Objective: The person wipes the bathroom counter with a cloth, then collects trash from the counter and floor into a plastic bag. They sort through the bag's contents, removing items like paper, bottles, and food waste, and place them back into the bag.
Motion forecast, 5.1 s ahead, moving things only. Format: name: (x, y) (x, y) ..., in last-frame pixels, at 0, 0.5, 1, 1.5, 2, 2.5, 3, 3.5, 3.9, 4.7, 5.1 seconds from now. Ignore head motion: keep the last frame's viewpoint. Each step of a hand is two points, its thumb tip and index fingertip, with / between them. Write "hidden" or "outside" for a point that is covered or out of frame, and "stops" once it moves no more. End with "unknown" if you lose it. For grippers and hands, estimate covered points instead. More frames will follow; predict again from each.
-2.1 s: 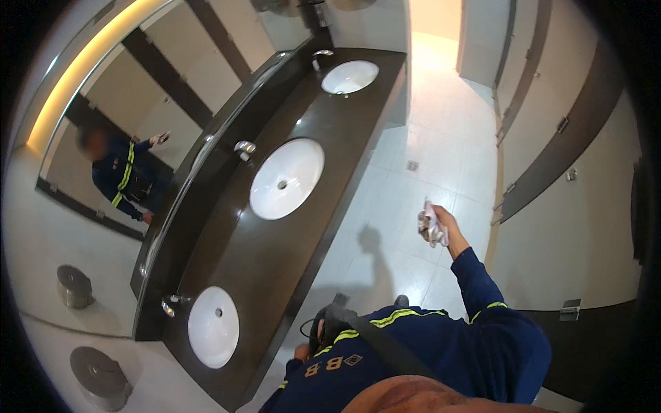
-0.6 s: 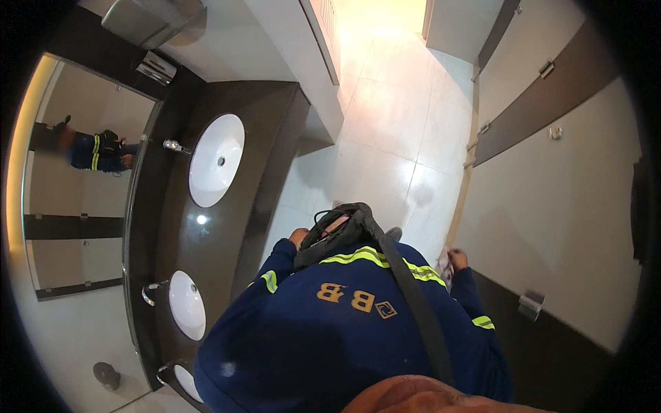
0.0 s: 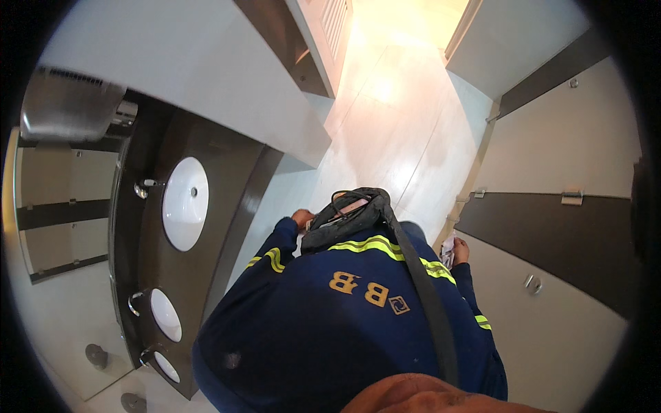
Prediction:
white rag with pink stains: (447, 251) (476, 183) (474, 88) outside outside outside outside outside outside outside outside
dusky pink rag: hidden hidden (366, 94) outside outside outside outside outside outside outside outside
left hand: (318, 220)/(313, 221) (339, 164)/(331, 168) (368, 88)/(366, 92) outside outside outside outside outside outside outside outside
right hand: (451, 236)/(450, 236) (478, 174)/(477, 176) (470, 74)/(468, 78) outside outside outside (481, 38)/(480, 41) outside outside outside outside

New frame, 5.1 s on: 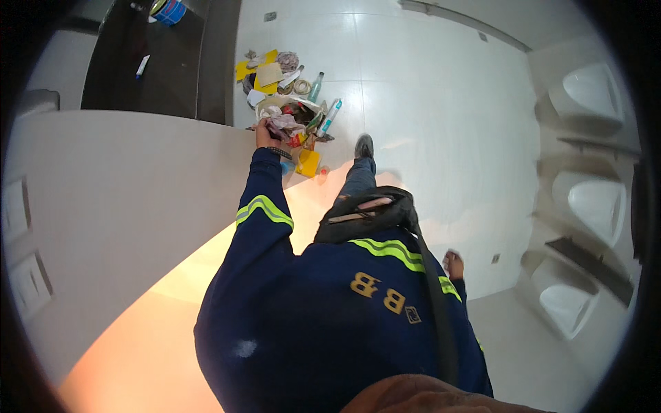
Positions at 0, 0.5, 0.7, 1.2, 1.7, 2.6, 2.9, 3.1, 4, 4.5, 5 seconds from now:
left hand: (275, 116)/(279, 117) (288, 134)/(291, 140) (329, 140)/(326, 145) (356, 45)/(346, 48) outside outside outside outside outside outside outside
right hand: (450, 255)/(450, 253) (503, 200)/(501, 200) (506, 147)/(504, 145) (488, 91)/(485, 93) (449, 7)/(448, 9) outside outside outside outside outside outside

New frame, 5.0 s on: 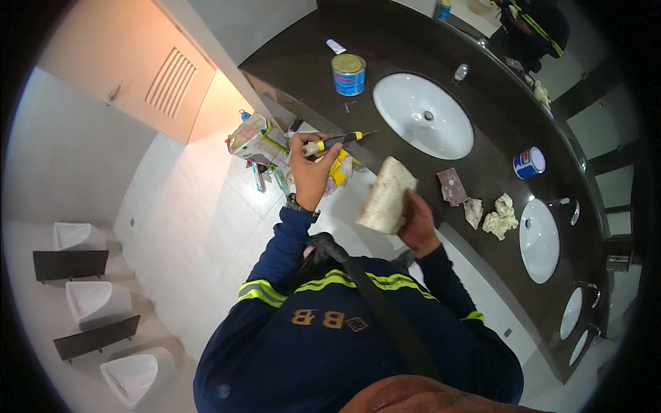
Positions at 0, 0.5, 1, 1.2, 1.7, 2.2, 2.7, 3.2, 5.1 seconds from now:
off-white rectangular block: (387, 196) (262, 164) (254, 151) (239, 153) (191, 176) (226, 154) (248, 148) (255, 146) hidden
yellow and black utility knife: (336, 140) (244, 179) (192, 164) (177, 161) (158, 175) (208, 151) (246, 129) hidden hidden
left hand: (340, 145)/(321, 136) (249, 180)/(256, 172) (191, 160)/(207, 162) (178, 160)/(188, 158) (162, 174)/(165, 166) (210, 149)/(218, 147) (241, 133)/(247, 137) (242, 133)/(243, 136) unknown
right hand: (409, 191)/(388, 184) (271, 152)/(265, 153) (260, 134)/(253, 138) (242, 138)/(238, 142) (195, 164)/(196, 167) (231, 149)/(231, 152) (254, 142)/(254, 144) (260, 135)/(266, 139) (211, 215)/(213, 215)

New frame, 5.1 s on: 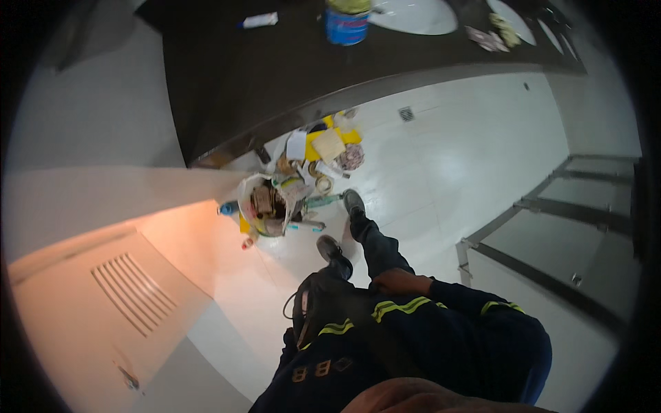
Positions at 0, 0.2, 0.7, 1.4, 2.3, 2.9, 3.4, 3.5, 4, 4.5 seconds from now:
crumpled pale yellow rag: (505, 30) (505, 30) (505, 30) (505, 30) (505, 30) (490, 23) (515, 25) (520, 27) (507, 17) (473, 138)
reddish sandpaper sheet: (480, 38) (480, 38) (480, 38) (480, 38) (480, 38) (480, 38) (469, 25) (464, 12) (478, 7) (418, 223)
small pale pink rag: (497, 42) (497, 42) (497, 42) (497, 42) (506, 19) (500, 18) (521, 26) (525, 27) (514, 14) (485, 126)
right hand: (382, 289)/(378, 287) (375, 276)/(374, 273) (412, 232)/(407, 223) (510, 74)/(510, 65) (506, 25)/(504, 18) (493, 33)/(485, 16) (518, 29)/(513, 17) (522, 30)/(517, 20) (516, 28)/(502, 7) (488, 136)/(459, 124)

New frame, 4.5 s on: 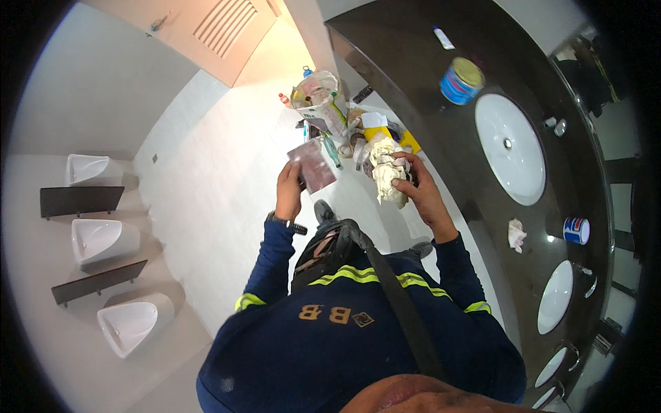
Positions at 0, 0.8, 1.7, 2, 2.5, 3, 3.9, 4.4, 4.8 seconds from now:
crumpled pale yellow rag: (387, 170) (314, 83) (335, 95) hidden hidden hidden hidden hidden hidden
reddish sandpaper sheet: (312, 166) (290, 90) hidden hidden hidden hidden hidden hidden hidden
left hand: (297, 163)/(305, 159) (285, 84)/(286, 89) (311, 103)/(316, 108) (265, 125)/(272, 123) (266, 151)/(268, 152) (381, 101)/(388, 96) (420, 85)/(418, 73) stops
right hand: (393, 183)/(395, 158) (318, 73)/(322, 75) (316, 95)/(324, 92) (296, 155)/(307, 153) (294, 191)/(294, 192) (456, 229)/(465, 239) (509, 236)/(518, 235) (534, 287)/(532, 290) (524, 275)/(518, 273)

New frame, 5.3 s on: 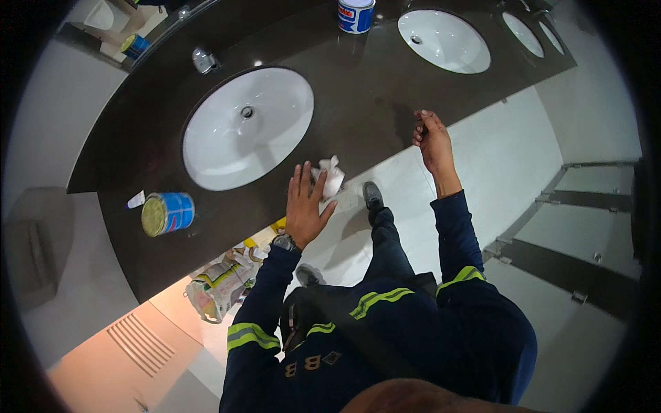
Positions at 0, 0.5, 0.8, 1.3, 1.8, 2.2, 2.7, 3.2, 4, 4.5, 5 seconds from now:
pink-stained white wiping cloth: (328, 179) (435, 118) (364, 77) (368, 91) (404, 137) (344, 204) (302, 281) (303, 270) (301, 256) (378, 136) (385, 112)
left hand: (332, 198)/(322, 167) (436, 141)/(434, 115) (352, 110)/(353, 88) (395, 124)/(364, 92) (420, 159)/(413, 130) (340, 212)/(344, 196) (299, 283)/(299, 273) (301, 272)/(300, 261) (298, 255)/(300, 250) (341, 172)/(330, 157) (250, 198)/(227, 192)
right hand: (424, 112)/(417, 115) (433, 55)/(426, 58) (422, 50)/(416, 52) (465, 85)/(458, 86) (433, 104)/(427, 103) (415, 148)/(405, 120) (407, 143)/(389, 118) (406, 139)/(390, 124) (400, 156)/(393, 151) (376, 145)/(378, 137) (387, 112)/(390, 110)

